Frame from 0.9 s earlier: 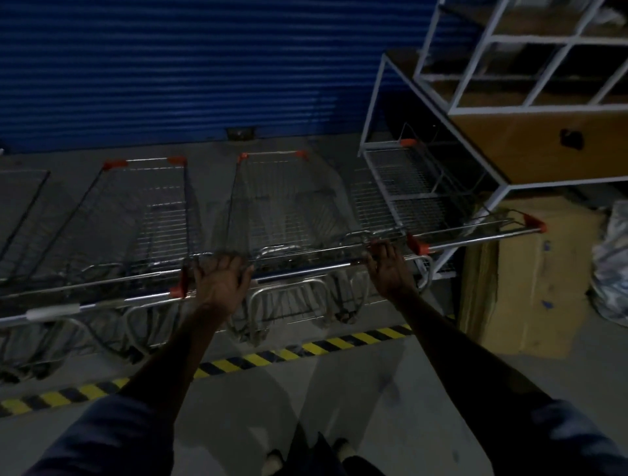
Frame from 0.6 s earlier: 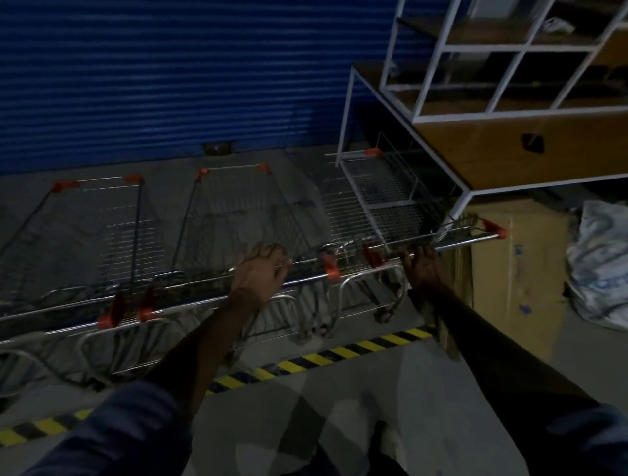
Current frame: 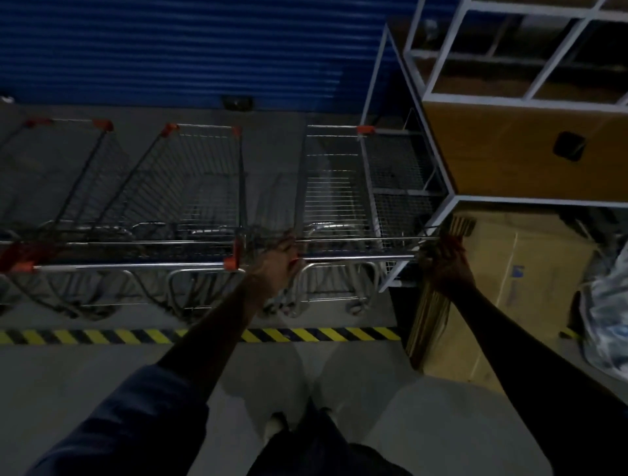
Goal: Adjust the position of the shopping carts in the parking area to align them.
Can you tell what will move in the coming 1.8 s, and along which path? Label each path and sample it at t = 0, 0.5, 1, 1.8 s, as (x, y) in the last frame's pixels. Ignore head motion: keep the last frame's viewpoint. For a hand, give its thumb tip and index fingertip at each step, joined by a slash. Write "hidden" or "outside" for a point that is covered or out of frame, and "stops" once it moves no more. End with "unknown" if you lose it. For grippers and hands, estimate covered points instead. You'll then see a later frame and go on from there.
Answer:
left hand: (303, 260)/(300, 251) (302, 263)/(298, 255) (299, 271)/(291, 260) (296, 275)/(292, 267)
right hand: (424, 252)/(427, 250) (419, 254)/(434, 257) (415, 259)/(431, 262) (418, 265)/(436, 264)

